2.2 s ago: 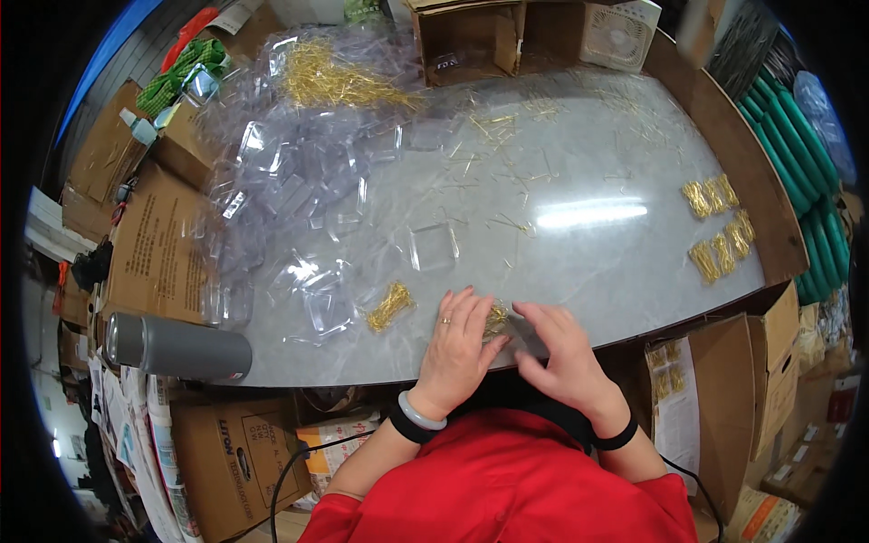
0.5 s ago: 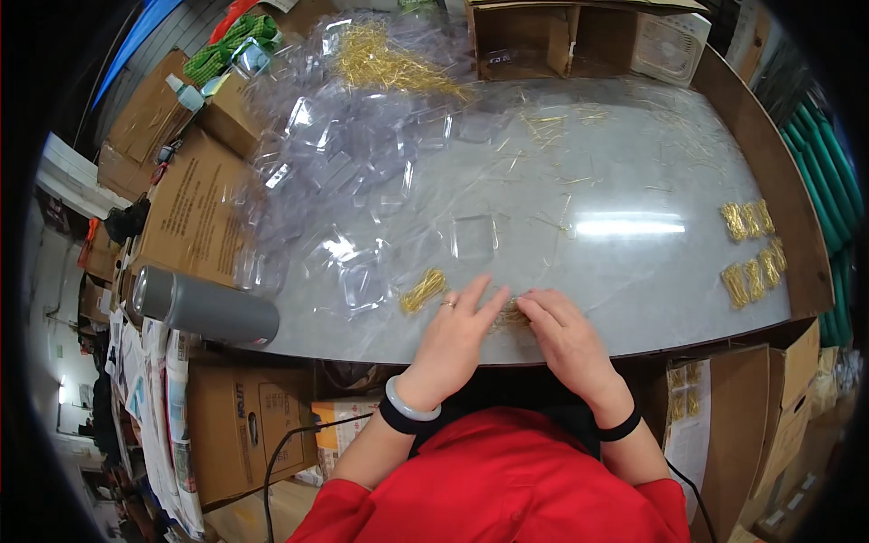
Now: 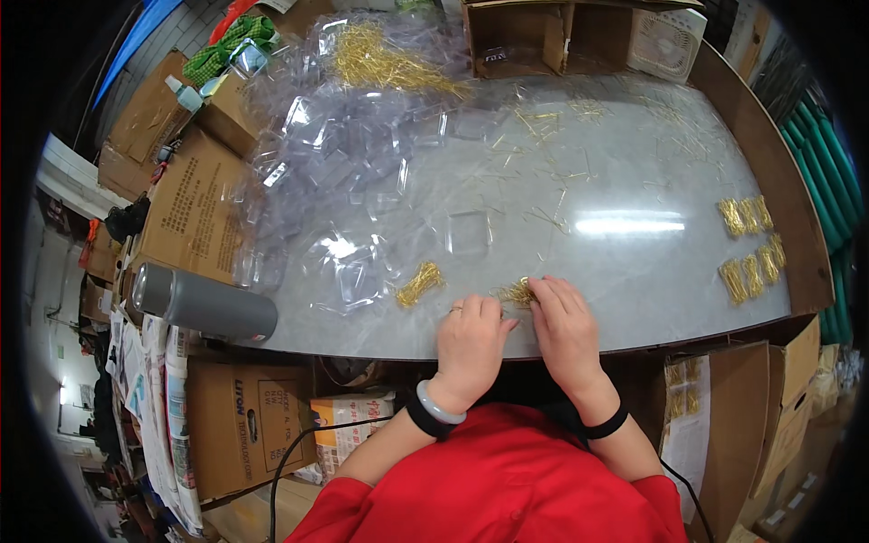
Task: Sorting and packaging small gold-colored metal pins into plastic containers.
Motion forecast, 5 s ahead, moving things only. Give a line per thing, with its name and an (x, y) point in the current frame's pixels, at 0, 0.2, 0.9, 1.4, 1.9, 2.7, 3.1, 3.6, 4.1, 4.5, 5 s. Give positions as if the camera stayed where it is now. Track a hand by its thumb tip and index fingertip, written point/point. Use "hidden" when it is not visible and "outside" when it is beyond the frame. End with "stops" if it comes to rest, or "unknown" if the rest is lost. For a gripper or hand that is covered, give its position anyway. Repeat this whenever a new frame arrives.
small bunch of gold pins: (516, 293) (520, 298) (513, 300) (543, 314) (528, 314) (506, 313) (509, 315) (494, 331) (479, 394) hidden hidden
clear plastic tray of gold pins: (420, 284) (420, 284) (420, 284) (420, 284) (420, 284) (425, 278) (450, 376) (487, 387) (479, 401) (480, 334) (485, 341)
left hand: (505, 323)/(497, 311) (499, 318)/(500, 300) (494, 336)/(496, 292) (520, 328)/(530, 289) (509, 325)/(517, 290) (404, 300)/(404, 308) (422, 384)/(419, 391) (473, 398)/(466, 402) (470, 411)/(466, 412) (468, 348)/(466, 293) (476, 358)/(467, 310)
right hand: (537, 307)/(534, 281) (534, 316)/(533, 285) (535, 312)/(530, 293) (546, 329)/(558, 280) (534, 329)/(529, 292) (537, 325)/(527, 300) (538, 326)/(529, 304) (521, 348)/(508, 318) (508, 401)/(490, 380) (509, 333)/(498, 313) (512, 337)/(506, 310)

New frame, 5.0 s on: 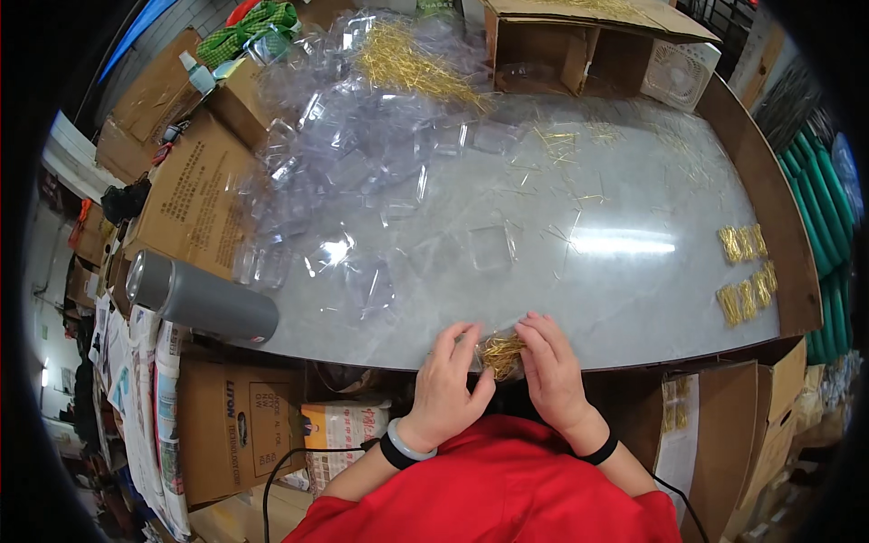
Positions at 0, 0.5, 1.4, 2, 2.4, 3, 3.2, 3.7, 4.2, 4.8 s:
clear plastic tray of gold pins: (501, 354) (514, 349) (516, 346) (514, 352) (513, 348) (523, 341) (528, 328) (530, 331) stops
left hand: (487, 370)/(482, 323) (513, 375)/(504, 328) (516, 372)/(506, 327) (515, 373)/(503, 332) (512, 373)/(501, 332) (498, 391)/(475, 303) (510, 377)/(491, 307) (531, 371)/(508, 313) (524, 352)/(526, 306) (532, 368)/(519, 307)
right hand: (523, 351)/(521, 325) (535, 347)/(536, 324) (538, 342)/(538, 323) (528, 348)/(529, 323) (519, 356)/(525, 322) (503, 365)/(520, 316) (511, 356)/(531, 305) (542, 355)/(555, 298) (536, 350)/(544, 305) (548, 347)/(557, 308)

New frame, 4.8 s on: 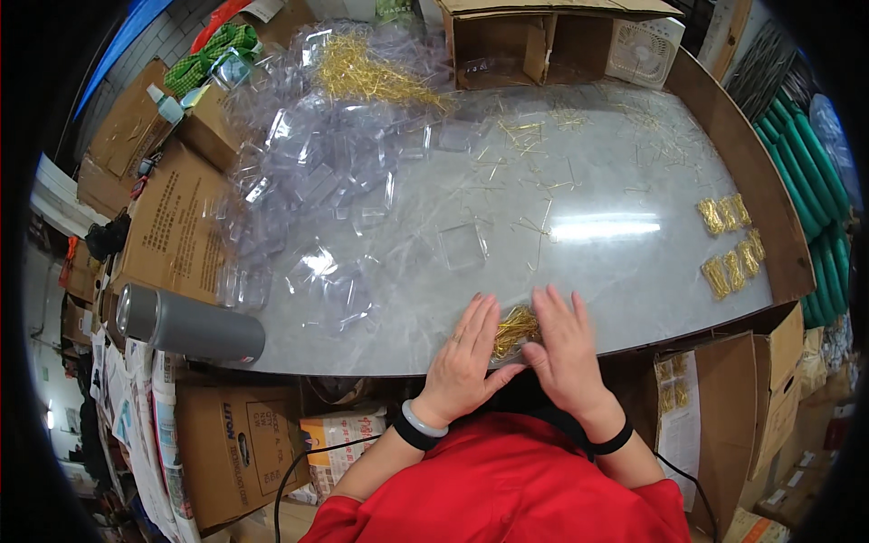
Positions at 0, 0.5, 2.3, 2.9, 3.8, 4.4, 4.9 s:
clear plastic tray of gold pins: (515, 331) (508, 335) (511, 347) (512, 341) (545, 312) (542, 316) (535, 325)
left hand: (517, 363)/(496, 303) (511, 362)/(493, 306) (503, 365)/(504, 318) (477, 356)/(461, 288) (536, 342)/(533, 299) (532, 350)/(527, 302) (525, 355)/(527, 315)
right hand: (530, 340)/(535, 301) (536, 344)/(531, 318) (514, 361)/(520, 324) (501, 363)/(522, 321) (567, 319)/(571, 302) (554, 328)/(570, 302) (535, 341)/(544, 302)

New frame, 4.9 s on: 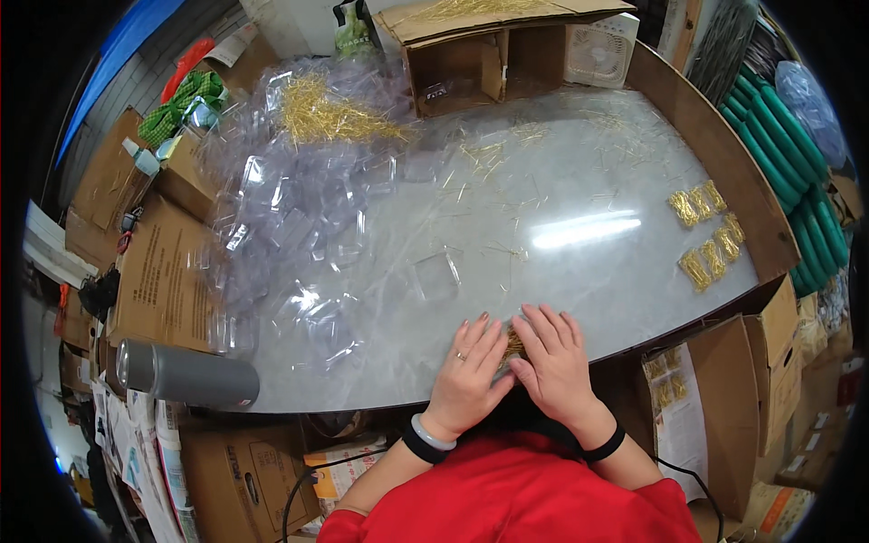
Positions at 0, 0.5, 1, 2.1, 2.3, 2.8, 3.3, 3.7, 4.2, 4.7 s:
clear plastic tray of gold pins: (512, 345) (529, 322) (612, 243) (669, 230) stops
left hand: (508, 374)/(505, 336) (483, 370)/(452, 308) (487, 367)/(465, 311) (458, 381)/(459, 355) (456, 378)/(457, 358) (449, 377)/(450, 363) (445, 382)/(444, 370) (447, 380)/(447, 368) (446, 380)/(446, 370) (452, 384)/(448, 372)
right hand: (516, 359)/(520, 321) (526, 350)/(545, 310) (610, 258)/(632, 241) (680, 166)/(663, 151) (681, 176)/(671, 163) (663, 147)/(654, 142) (650, 159)/(646, 164) (701, 193)/(701, 189) (669, 144)/(660, 130) (610, 149)/(604, 133)

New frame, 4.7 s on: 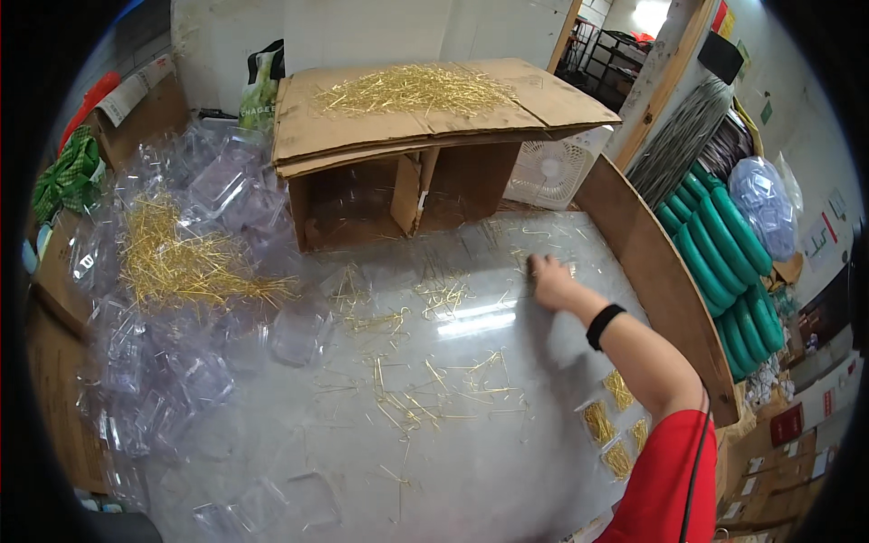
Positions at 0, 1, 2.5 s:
loose scattered gold pins: (543, 266) (417, 443) (402, 421)
right hand: (538, 287)/(534, 263) (473, 350)/(466, 333) outside/(403, 505)

